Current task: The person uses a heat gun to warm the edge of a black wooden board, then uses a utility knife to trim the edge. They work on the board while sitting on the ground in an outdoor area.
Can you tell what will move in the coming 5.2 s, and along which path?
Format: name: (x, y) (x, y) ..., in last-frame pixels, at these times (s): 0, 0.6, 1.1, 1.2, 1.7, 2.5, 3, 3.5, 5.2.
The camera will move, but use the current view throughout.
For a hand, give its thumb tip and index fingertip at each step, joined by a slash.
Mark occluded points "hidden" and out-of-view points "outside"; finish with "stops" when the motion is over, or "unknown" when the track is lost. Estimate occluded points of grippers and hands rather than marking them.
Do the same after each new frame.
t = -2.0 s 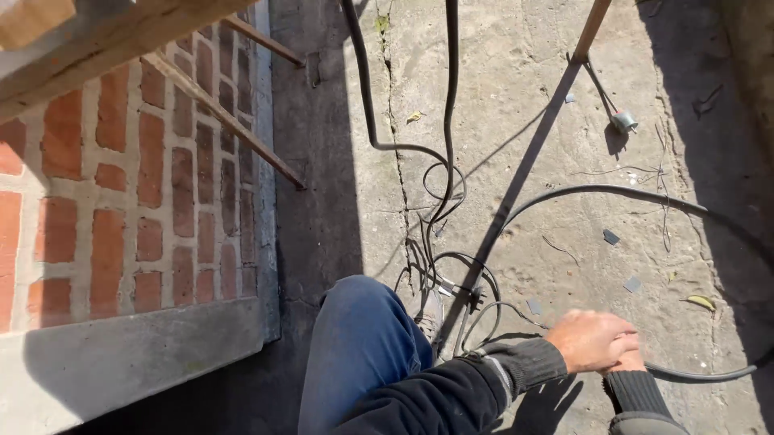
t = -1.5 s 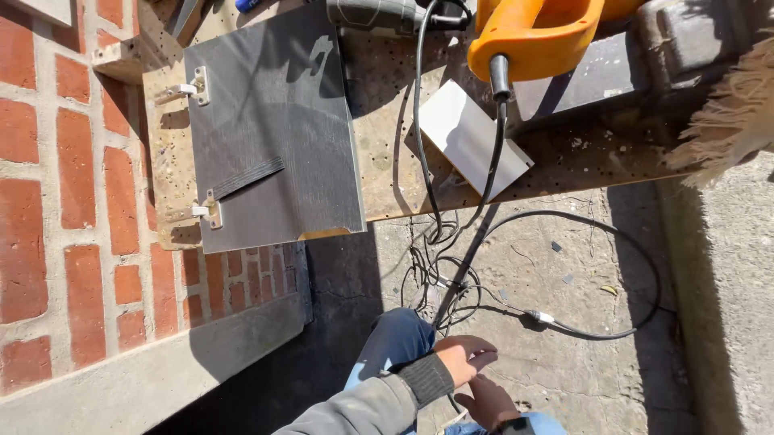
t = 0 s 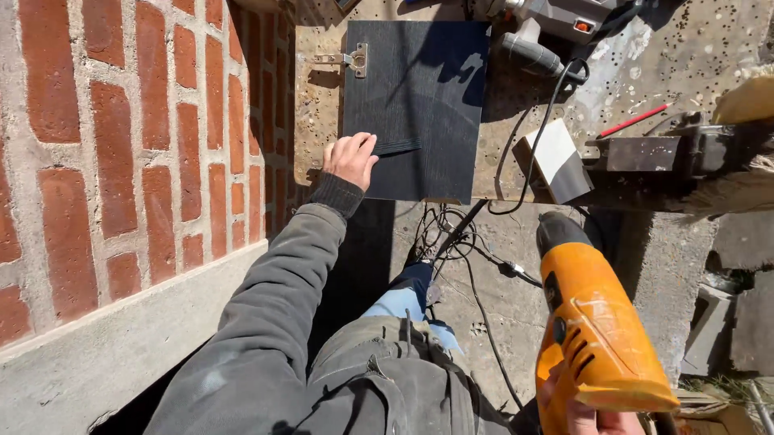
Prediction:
orange heat gun: hidden (522, 378) (497, 359) (492, 353) (469, 344) (522, 358) (485, 382) (479, 372) (472, 378)
black edge banding strip: (394, 147) (427, 166) (503, 204) (503, 204) (503, 204) (503, 204) (430, 102) (442, 89) (463, 216)
left hand: (378, 161)/(376, 140) (394, 170)/(393, 156) (445, 233)/(451, 207) (492, 322)/(513, 296) (496, 363)/(527, 372) (456, 152)/(470, 128) (398, 101)/(401, 90) (393, 113)/(406, 91) (435, 233)/(443, 222)

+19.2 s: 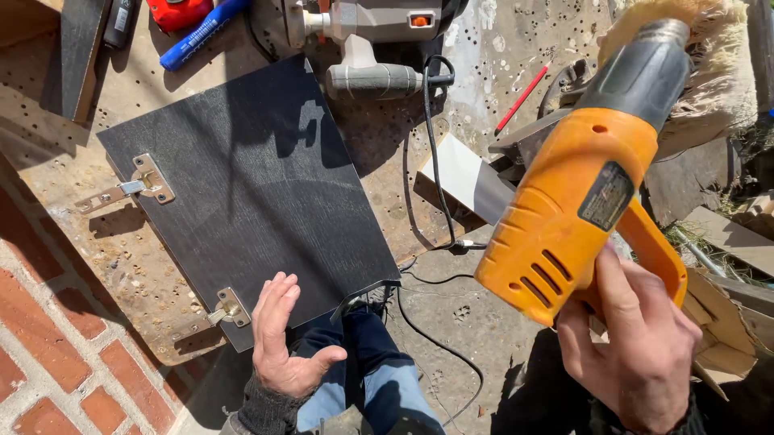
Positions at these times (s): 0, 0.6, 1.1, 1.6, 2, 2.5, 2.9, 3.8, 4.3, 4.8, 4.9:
orange heat gun: (580, 187) (523, 90) (505, 108) stops
black edge banding strip: (363, 294) (363, 294) (359, 286) (363, 279) (364, 273) stops
left hand: (348, 351)/(291, 289) (351, 326)/(306, 280) (307, 204)/(281, 175) (303, 192)/(275, 164) (307, 195)/(276, 166) (306, 192)/(279, 164) (303, 192)/(279, 160) (278, 207)/(249, 170) (281, 203)/(259, 166) (283, 201)/(267, 167) (282, 201)/(267, 167)
right hand: (583, 267)/(606, 208) (536, 131)/(525, 87) (381, 293)/(400, 259) (384, 279)/(402, 259) (386, 275)/(403, 257) (383, 276)/(383, 272) (369, 284)/(367, 286) (360, 295)/(363, 291) (366, 290)/(369, 282) (390, 276)/(390, 271) (409, 276)/(394, 276)

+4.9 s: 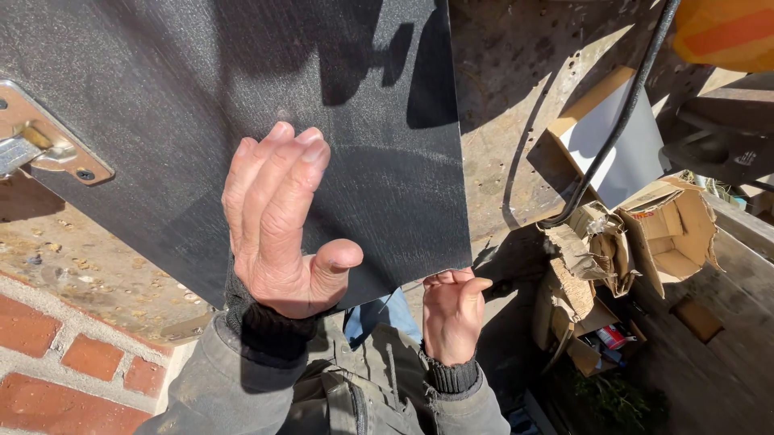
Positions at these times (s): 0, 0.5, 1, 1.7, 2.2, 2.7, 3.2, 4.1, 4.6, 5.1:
left hand: (360, 258)/(312, 153) (345, 257)/(308, 150) (356, 262)/(315, 147) (369, 275)/(321, 148) (376, 281)/(323, 149) (352, 282)/(303, 151) (357, 272)/(310, 148) (352, 265)/(312, 153) (346, 266)/(310, 152) (354, 255)/(318, 145)
right hand: (476, 279)/(451, 269) (443, 277)/(433, 257) (437, 280)/(413, 264) (397, 294)/(394, 271) (403, 291)/(400, 272) (437, 283)/(437, 274) (447, 273)/(443, 250) (444, 275)/(445, 254) (452, 277)/(447, 255) (445, 270)/(444, 245)

